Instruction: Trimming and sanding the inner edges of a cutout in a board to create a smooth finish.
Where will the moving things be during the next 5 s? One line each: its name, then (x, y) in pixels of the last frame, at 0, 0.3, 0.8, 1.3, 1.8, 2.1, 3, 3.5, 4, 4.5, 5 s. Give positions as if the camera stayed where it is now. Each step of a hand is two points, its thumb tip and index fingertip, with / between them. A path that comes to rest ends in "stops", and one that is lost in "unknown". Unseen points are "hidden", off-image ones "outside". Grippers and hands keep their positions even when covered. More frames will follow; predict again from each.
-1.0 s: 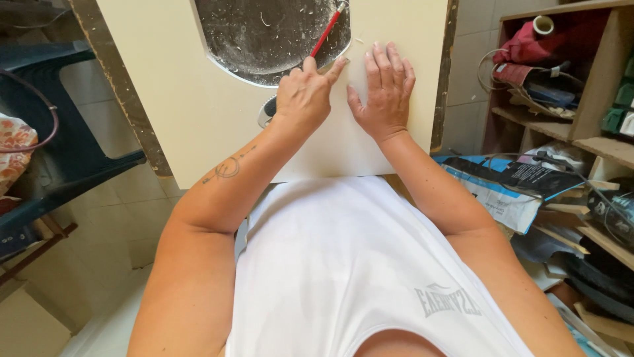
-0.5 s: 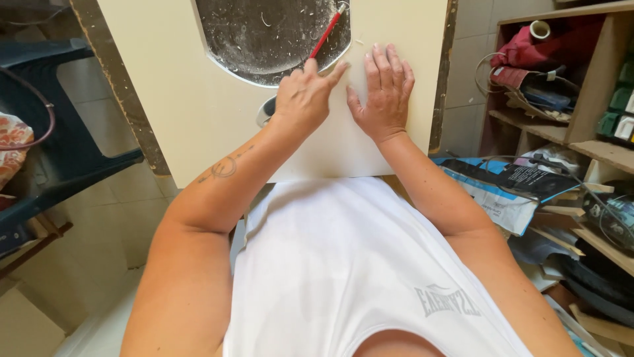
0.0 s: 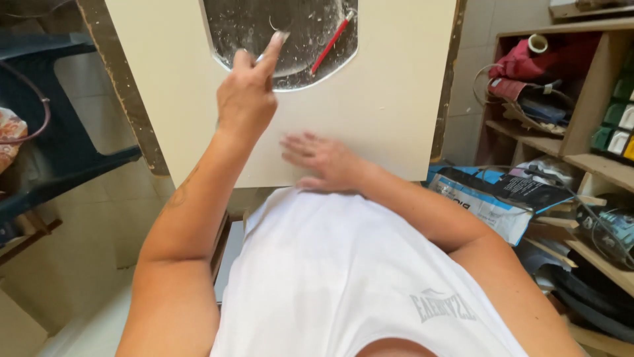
grey and white utility knife: (256, 64) (254, 120) (249, 102) (282, 67) (268, 61) (286, 42) (259, 54) (269, 53) (252, 52) (293, 39) (268, 46)
left hand: (264, 76)/(282, 36) (268, 124)/(283, 95) (266, 100)/(293, 86) (298, 70)/(325, 69) (284, 71)/(324, 72) (307, 59)/(328, 64) (276, 75)/(302, 85) (289, 76)/(317, 83) (272, 77)/(296, 87) (337, 54)/(346, 56) (309, 66)/(317, 73)
right hand: (298, 173)/(289, 137) (331, 100)/(344, 61) (364, 83)/(380, 56) (389, 67)/(418, 32) stops

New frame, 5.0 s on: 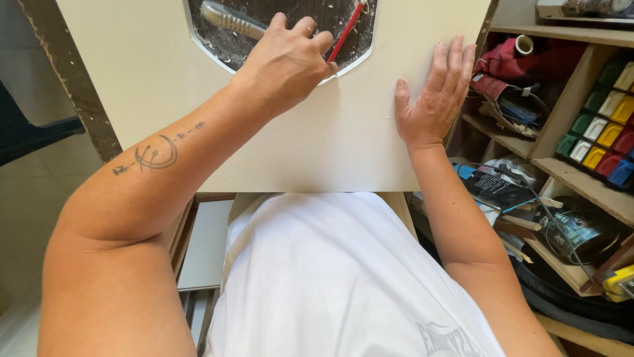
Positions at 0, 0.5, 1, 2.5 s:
grey and white utility knife: (266, 36) (270, 46) (242, 43) (191, 88)
left hand: (314, 66)/(322, 74) (314, 73)/(329, 76) (284, 76)/(300, 89) (197, 85)/(222, 38)
right hand: (403, 77)/(440, 44) (402, 77)/(439, 44) (402, 77)/(440, 44) (269, 168)/(270, 124)

